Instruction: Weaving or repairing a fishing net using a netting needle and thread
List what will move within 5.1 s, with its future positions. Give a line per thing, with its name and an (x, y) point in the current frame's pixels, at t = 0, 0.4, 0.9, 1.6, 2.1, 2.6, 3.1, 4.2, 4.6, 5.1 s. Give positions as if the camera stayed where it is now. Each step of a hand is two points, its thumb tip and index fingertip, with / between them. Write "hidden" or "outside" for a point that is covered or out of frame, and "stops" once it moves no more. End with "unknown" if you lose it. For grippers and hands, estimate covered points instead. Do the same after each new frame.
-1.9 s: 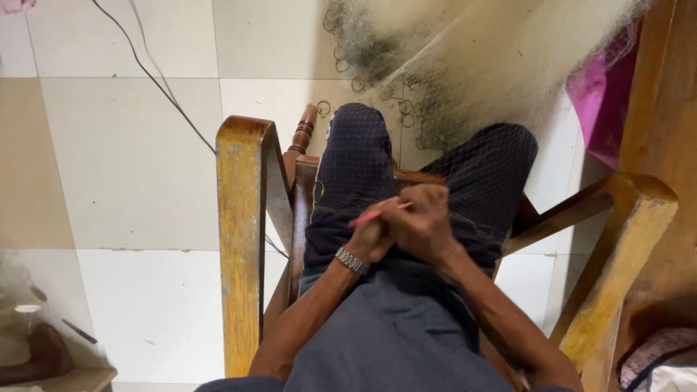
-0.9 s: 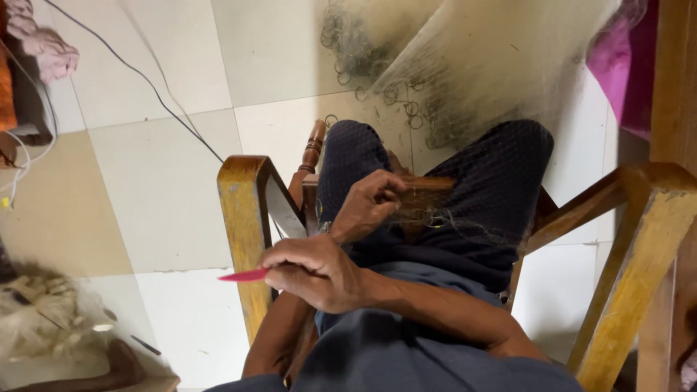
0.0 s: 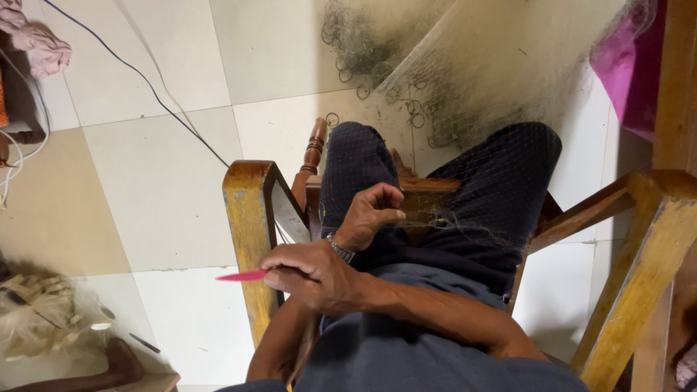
pink netting needle: (257, 275) (252, 295) (249, 300) (307, 293) (422, 230) (419, 213) (409, 208) (289, 154) (234, 199) (205, 202)
translucent fishing net: (477, 93) (475, 91) (479, 93) (482, 93) (478, 95) (473, 93) (465, 92) (456, 90) (464, 95) (456, 93)
left hand: (406, 216)/(403, 199) (394, 204)/(396, 201) (420, 220)/(411, 206) (401, 213)/(396, 208) (400, 215)/(396, 214) (409, 223)/(411, 214) (415, 222)/(413, 217) (404, 214)/(401, 216) (404, 218)/(396, 213) (404, 222)/(397, 215)
right hand: (265, 275)/(260, 275) (265, 294)/(258, 291) (264, 300)/(257, 296) (321, 291)/(304, 289) (431, 238)/(427, 233) (429, 221)/(423, 209) (416, 215)/(411, 202) (299, 163)/(293, 164) (248, 200)/(235, 194) (223, 204)/(205, 195)

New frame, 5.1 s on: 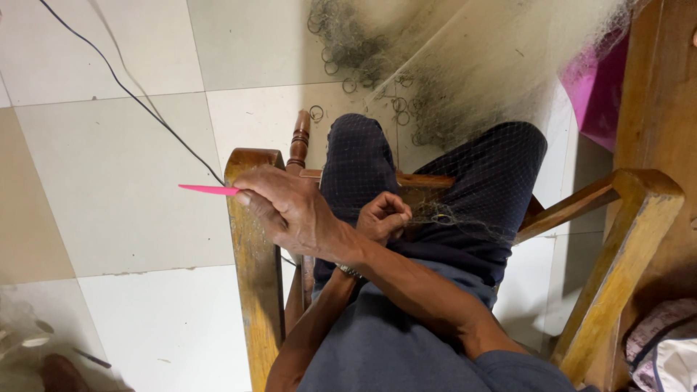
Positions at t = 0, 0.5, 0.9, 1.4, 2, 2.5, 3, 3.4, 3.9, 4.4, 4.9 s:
pink netting needle: (224, 191) (219, 201) (219, 203) (212, 213) (213, 224) (471, 144) (426, 227) (425, 216) (427, 212) (482, 144) (277, 245)
translucent fishing net: (465, 89) (462, 88) (462, 88) (461, 88) (464, 89) (463, 84) (473, 92) (480, 95) (473, 93) (469, 90) (483, 92)
left hand: (408, 216)/(401, 210) (408, 214)/(409, 207) (409, 214)/(408, 209) (408, 213)/(410, 210) (408, 211)/(409, 212) (408, 208)/(409, 208) (410, 209)/(410, 208) (418, 210)/(419, 210) (421, 214)/(425, 213) (414, 209)/(417, 209) (413, 211)/(412, 212)
right hand: (243, 194)/(224, 183) (239, 202)/(220, 194) (239, 203)/(220, 197) (232, 213)/(217, 208) (235, 223)/(219, 217) (483, 157)/(479, 151) (434, 235)/(429, 229) (430, 226)/(430, 209) (422, 205)/(422, 200) (487, 129)/(482, 126) (295, 261)/(273, 264)

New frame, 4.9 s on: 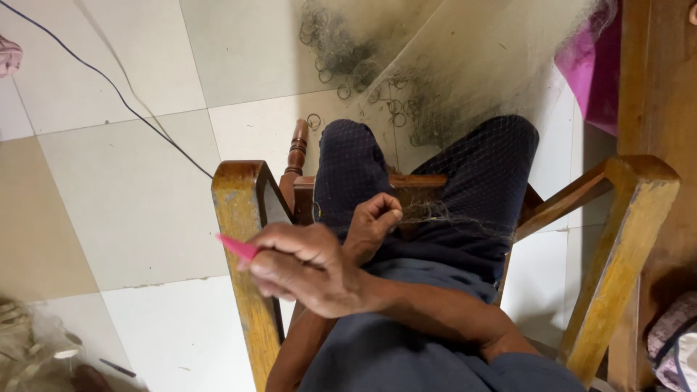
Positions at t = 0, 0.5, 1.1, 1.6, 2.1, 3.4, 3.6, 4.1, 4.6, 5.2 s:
pink netting needle: (244, 250) (214, 213) (198, 232) (184, 254) (249, 229) (416, 230) (416, 230) (413, 219) (409, 220) (442, 162)
translucent fishing net: (461, 89) (462, 90) (463, 91) (462, 89) (465, 91) (475, 93) stops
right hand: (262, 265)/(241, 268) (229, 226)/(217, 229) (222, 242)/(199, 228) (213, 261)/(184, 247) (298, 210)/(274, 197) (420, 241)/(417, 234) (421, 240)/(417, 233) (415, 228)/(413, 223) (411, 214)/(405, 196) (437, 146)/(424, 149)

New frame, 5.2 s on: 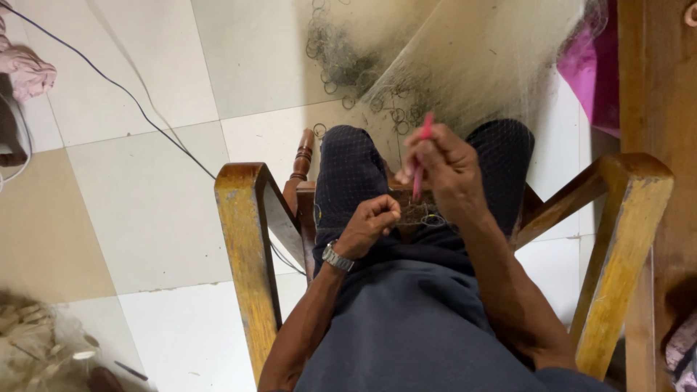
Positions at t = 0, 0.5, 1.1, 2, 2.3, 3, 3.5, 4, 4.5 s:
pink netting needle: (423, 156) (264, 230) (250, 214) (239, 211) (238, 200) (241, 186) (479, 167) (447, 190) (450, 186)
translucent fishing net: (462, 93) (460, 92) (467, 94) (479, 94) (471, 92) (451, 87) (428, 86) (410, 87) (405, 88)
left hand: (400, 213)/(398, 214) (395, 213)/(394, 215) (389, 206)/(391, 202) (398, 202)/(388, 198) (393, 203)/(379, 206) (397, 211)/(380, 207) (402, 225)/(402, 226) (389, 201)/(392, 199) (394, 208)/(395, 212)
right hand: (417, 140)/(406, 143) (279, 243)/(251, 222) (259, 219)/(230, 203) (251, 216)/(224, 215) (252, 205)/(223, 199) (250, 199)/(220, 189) (474, 170)/(463, 160) (454, 199)/(446, 187) (457, 195)/(446, 181)

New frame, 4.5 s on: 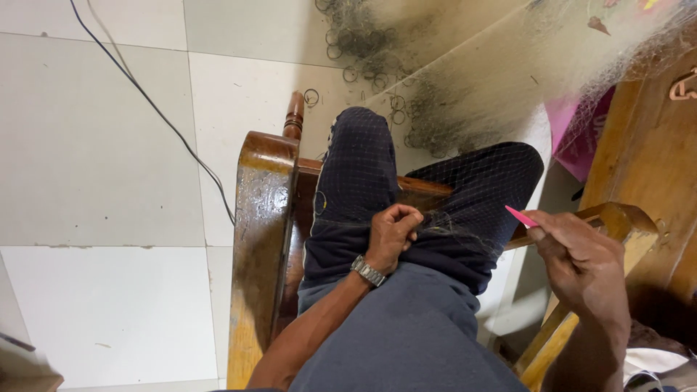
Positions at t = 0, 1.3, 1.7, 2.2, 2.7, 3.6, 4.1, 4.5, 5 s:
pink netting needle: (526, 220) (313, 229) (258, 246) (250, 277) (252, 334) (261, 331) (447, 209) (441, 237) (442, 233)
translucent fishing net: (466, 94) (470, 99) (472, 104) (478, 107) (483, 111) (491, 113) (487, 109) (495, 113) (501, 112)
left hand: (420, 216)/(420, 219) (409, 230)/(412, 225) (409, 225)/(409, 222) (410, 229)/(411, 226) (412, 234)/(414, 233) (411, 228)/(412, 228) (414, 228)/(414, 228) stops
right hand: (530, 231)/(524, 215) (334, 218)/(319, 216) (280, 243)/(261, 229) (269, 271)/(253, 262) (275, 310)/(263, 319) (280, 315)/(266, 316) (466, 217)/(457, 211) (451, 244)/(450, 238) (450, 239)/(451, 235)

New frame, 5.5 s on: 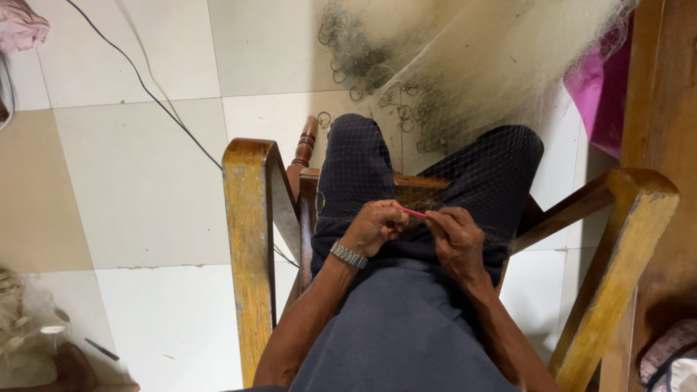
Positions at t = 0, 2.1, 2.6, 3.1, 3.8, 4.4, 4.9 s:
pink netting needle: (419, 215) (349, 239) (423, 209) (293, 344) (314, 290) (282, 256) (260, 269)
translucent fishing net: (469, 93) (478, 100) (475, 97) (481, 101) (500, 113) (504, 112) (503, 104)
left hand: (406, 218)/(406, 216) (355, 229)/(356, 233) (390, 203)/(405, 218) (398, 207)/(409, 224) (404, 203)/(410, 184) (385, 194)/(390, 199) (386, 207)/(393, 211)
right hand: (424, 219)/(426, 213) (336, 257)/(334, 257) (435, 207)/(427, 207) (306, 319)/(304, 322) (330, 293)/(317, 288) (296, 255)/(288, 250) (286, 261)/(267, 264)

